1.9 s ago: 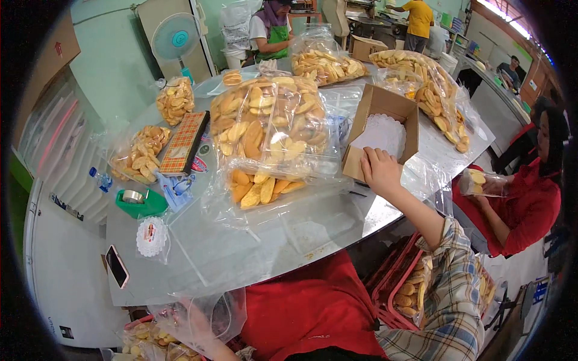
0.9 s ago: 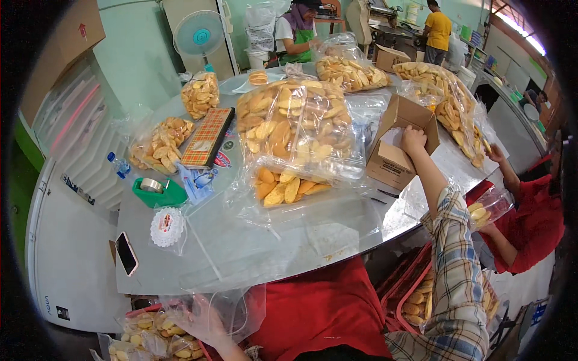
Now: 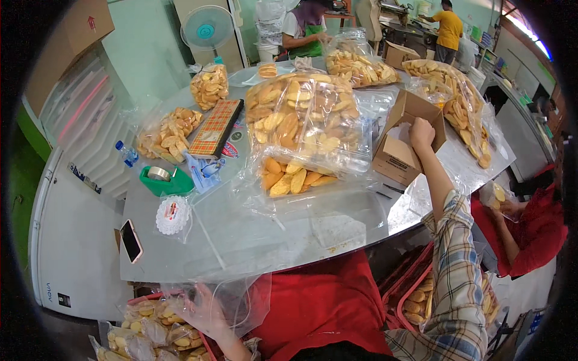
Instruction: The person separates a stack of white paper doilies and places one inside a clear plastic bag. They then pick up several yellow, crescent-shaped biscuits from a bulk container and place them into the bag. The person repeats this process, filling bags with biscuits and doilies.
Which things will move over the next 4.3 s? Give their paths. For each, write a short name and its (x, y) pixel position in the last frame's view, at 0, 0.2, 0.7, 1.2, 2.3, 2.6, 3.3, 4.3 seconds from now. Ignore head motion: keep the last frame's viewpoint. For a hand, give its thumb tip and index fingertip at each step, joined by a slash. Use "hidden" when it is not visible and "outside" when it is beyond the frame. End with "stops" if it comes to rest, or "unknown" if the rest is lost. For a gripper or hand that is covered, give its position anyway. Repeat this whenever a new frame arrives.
small clear plastic bag: (220, 305) (220, 305) (217, 300) (219, 301) (236, 302) (234, 308) (245, 302) (299, 304)
white paper doily: (401, 133) (399, 134) (403, 128) (417, 118) (348, 276) (299, 304) (271, 293) (264, 304)
left hand: (199, 291)/(177, 287) (202, 288)/(177, 287) (197, 285)/(177, 285) (183, 298)/(175, 291) (187, 285)/(198, 271) (187, 290)/(201, 273) (175, 308)/(176, 281) (243, 298)/(257, 275)
right hand: (412, 126)/(415, 126) (408, 122)/(413, 124) (408, 118)/(410, 119) (418, 107)/(417, 104) (343, 290)/(338, 278) (327, 298)/(323, 298) (284, 301)/(276, 290) (258, 311)/(256, 285)

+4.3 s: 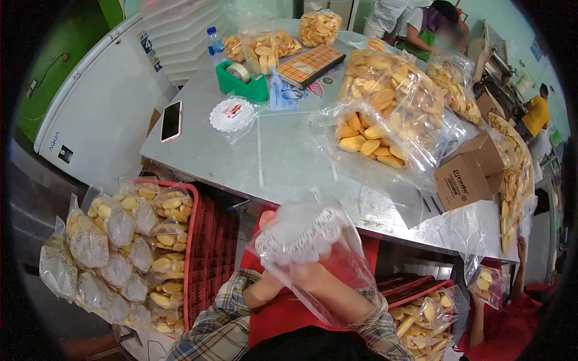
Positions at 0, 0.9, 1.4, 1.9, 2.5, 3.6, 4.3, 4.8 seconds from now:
small clear plastic bag: (314, 255) (300, 244) (229, 214) (233, 229) (249, 228) (238, 230) (240, 227) (250, 222)
white paper doily: (300, 234) (280, 190) (172, 196) (178, 200) (199, 190) (186, 194) (190, 191) (204, 181)
yellow oval biscuit: hidden hidden hidden hidden (397, 149) (213, 216) (208, 211) (219, 201)
yellow oval biscuit: hidden hidden hidden hidden hidden hidden (383, 159) (273, 228)
left hand: (264, 223)/(288, 208) (265, 210)/(276, 190) (171, 216)/(177, 199) (170, 218)/(179, 200) (185, 209)/(194, 190) (177, 211)/(186, 190) (177, 208)/(188, 190) (189, 201)/(199, 183)
right hand: (273, 242)/(289, 216) (272, 202)/(290, 179) (340, 199)/(334, 189) (390, 136)/(392, 128) (399, 164)/(397, 152) (306, 231)/(293, 218) (387, 149)/(387, 136) (285, 233)/(273, 218)

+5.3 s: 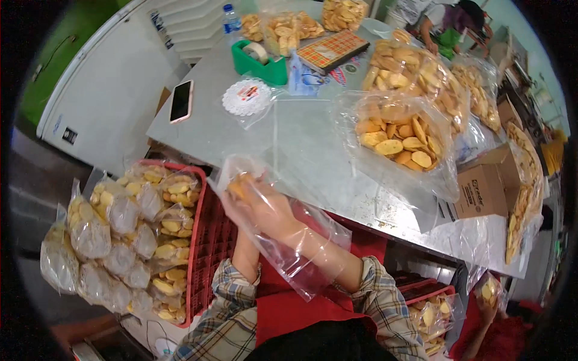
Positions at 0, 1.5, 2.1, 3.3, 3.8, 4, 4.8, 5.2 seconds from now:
small clear plastic bag: (278, 226) (255, 215) (279, 221) (274, 220) (256, 212) (261, 214) (265, 218) (288, 227)
white paper doily: (242, 170) (212, 175) (232, 178) (231, 181) (210, 179) (217, 176) (213, 180) (243, 184)
yellow oval biscuit: (240, 188) (225, 193) hidden (252, 190) (233, 187) (238, 186) (237, 186) (257, 198)
yellow oval biscuit: (247, 193) (213, 202) hidden (242, 199) (225, 198) (230, 197) (228, 197) hidden
yellow oval biscuit: hidden (296, 232) (244, 197) (231, 205) (214, 205) (218, 203) (221, 208) hidden
yellow oval biscuit: hidden hidden hidden hidden hidden (408, 136) (258, 216) (254, 204)
left hand: (222, 188)/(236, 170) (194, 196)/(205, 177) (224, 197)/(240, 178) (223, 193)/(228, 185) (197, 197)/(207, 177) (202, 195)/(213, 177) (202, 199)/(214, 180) (241, 199)/(244, 186)
right hand: (245, 203)/(240, 185) (312, 240)/(297, 228) (253, 202)/(245, 183) (427, 154)/(432, 150) (395, 124)/(398, 112) (406, 139)/(409, 125) (274, 222)/(262, 205) (260, 211)/(259, 184)

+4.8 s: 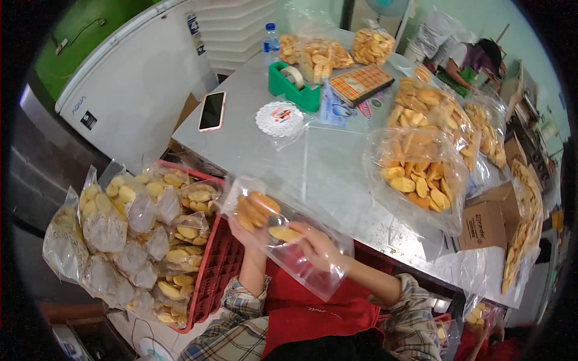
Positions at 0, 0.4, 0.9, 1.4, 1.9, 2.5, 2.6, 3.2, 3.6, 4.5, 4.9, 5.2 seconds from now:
small clear plastic bag: (287, 236) (310, 247) (323, 265) (321, 268) (254, 231) (269, 237) (275, 245) (322, 269) (318, 280) (284, 256) (280, 252) (272, 259)
white paper doily: (240, 194) (270, 201) (279, 226) (281, 218) (213, 206) (232, 223) (239, 225) (287, 232) (280, 245) (247, 240) (246, 241) (228, 234)
yellow oval biscuit: (264, 203) (283, 216) (309, 233) (309, 232) (242, 210) (257, 223) (265, 226) (287, 241) (307, 254) (270, 239) (269, 237) (255, 232)
yellow oval biscuit: (253, 212) hidden hidden hidden (236, 223) (250, 235) (257, 238) hidden hidden (263, 251) (266, 250) (248, 242)
yellow oval biscuit: (245, 221) hidden hidden hidden (224, 233) (241, 243) (247, 246) hidden hidden (257, 261) (257, 259) (242, 252)
yellow oval biscuit: (284, 234) (283, 222) (283, 250) (282, 241) (214, 231) (232, 241) (239, 244) hidden hidden hidden hidden hidden
yellow oval biscuit: hidden hidden hidden hidden (421, 183) (359, 216) (316, 250) (299, 243) (282, 260) (244, 253) (243, 250) (234, 255)
yellow oval biscuit: hidden hidden hidden hidden hidden hidden hidden hidden hidden (404, 190) (332, 254) (292, 271)
left hand: (228, 210)/(241, 194) (267, 215)/(270, 203) (279, 245)/(265, 219) (276, 240)/(266, 215) (206, 227)/(212, 216) (224, 235)/(229, 227) (232, 238)/(232, 229) (291, 252)/(271, 228) (282, 258)/(268, 238) (242, 241)/(233, 233) (238, 239)/(233, 235) (228, 238)/(217, 227)
right hand: (299, 241)/(290, 223) (287, 229)/(290, 204) (291, 263)/(295, 226) (288, 261)/(286, 230) (414, 187)/(420, 187) (365, 227)/(366, 213) (330, 252)/(323, 243) (307, 250)/(304, 236) (291, 272)/(284, 255) (405, 192)/(407, 178) (344, 257)/(342, 250) (304, 272)/(299, 261)

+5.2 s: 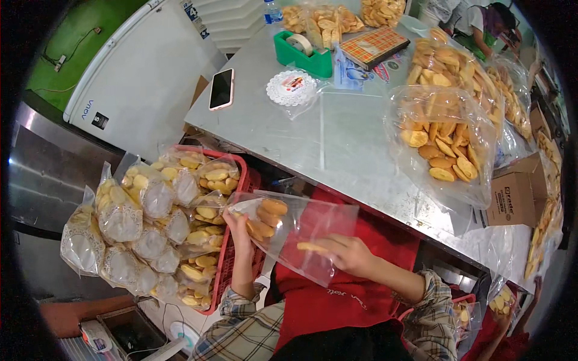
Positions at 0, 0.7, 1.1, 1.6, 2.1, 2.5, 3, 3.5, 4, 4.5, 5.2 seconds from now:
small clear plastic bag: (294, 235) (347, 246) (343, 246) (303, 223) (317, 229) (310, 223) (341, 234) (373, 249) (387, 269) (397, 281) (316, 227)
white paper doily: (247, 211) (304, 206) (298, 212) (255, 209) (274, 210) (265, 210) (296, 204) (321, 207) (355, 230) (367, 233) hidden
yellow oval biscuit: (275, 207) (341, 218) (328, 221) (281, 205) (299, 207) (290, 204) (327, 207) (367, 217) (391, 240) (388, 248) hidden
yellow oval biscuit: (268, 218) hidden hidden (280, 214) (299, 218) (291, 215) hidden hidden hidden hidden hidden
yellow oval biscuit: (262, 228) hidden hidden (277, 225) (294, 228) (290, 226) hidden hidden hidden hidden hidden
yellow oval biscuit: (312, 247) (309, 220) (290, 223) (251, 222) (268, 222) (260, 222) (293, 221) (322, 229) hidden hidden hidden
yellow oval biscuit: hidden hidden hidden hidden hidden (419, 131) (334, 227) (342, 221) (350, 260) (360, 264) hidden
left hand: (246, 215)/(235, 205) (304, 229)/(283, 205) (299, 224)/(282, 211) (251, 216)/(239, 209) (271, 214)/(260, 208) (260, 213)/(251, 210) (298, 215)/(280, 203) (335, 231)/(314, 208) (338, 265)/(344, 227) (341, 264)/(370, 247) (275, 255)/(270, 219)
right hand: (325, 248)/(319, 236) (324, 227)/(324, 204) (309, 242)/(302, 229) (430, 108)/(431, 101) (444, 143)/(445, 138) (415, 139)/(421, 133) (338, 233)/(331, 219) (362, 230)/(352, 206) (366, 281)/(379, 234) (367, 271)/(373, 239) (393, 191)/(387, 182)

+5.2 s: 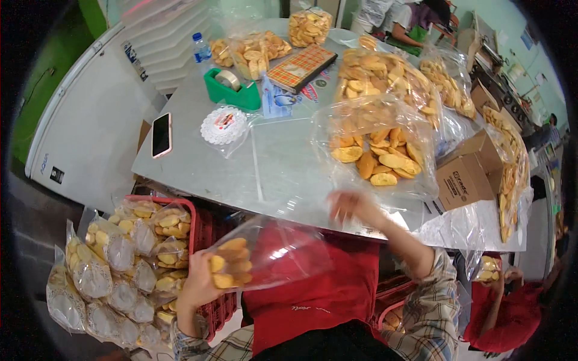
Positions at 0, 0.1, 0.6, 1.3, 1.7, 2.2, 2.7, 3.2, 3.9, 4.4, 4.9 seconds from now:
small clear plastic bag: (269, 255) (253, 253) (263, 253) (281, 255) (281, 253) (306, 257) (363, 285) (368, 301) (372, 311) (372, 314) (379, 309)
yellow oval biscuit: hidden hidden hidden hidden (384, 154) (350, 270) (345, 267) (360, 276) (368, 294) (375, 300) (368, 291)
left hand: (238, 287)/(224, 255) (224, 290)/(202, 260) (231, 290)/(211, 258) (244, 288)/(229, 254) (251, 279)/(241, 244) (261, 275)/(269, 238) (307, 279)/(338, 262) (339, 280)/(347, 257) (349, 298)/(357, 265) (352, 306)/(365, 277) (358, 292)/(368, 268)
right hand: (336, 207)/(329, 199) (346, 144)/(348, 133) (359, 134)/(360, 124) (393, 154)/(403, 141) (381, 167)/(381, 159) (355, 275)/(348, 266) (353, 274)/(339, 252) (351, 293)/(353, 275) (360, 311)/(355, 284) (358, 311)/(361, 288) (353, 313)/(359, 289)

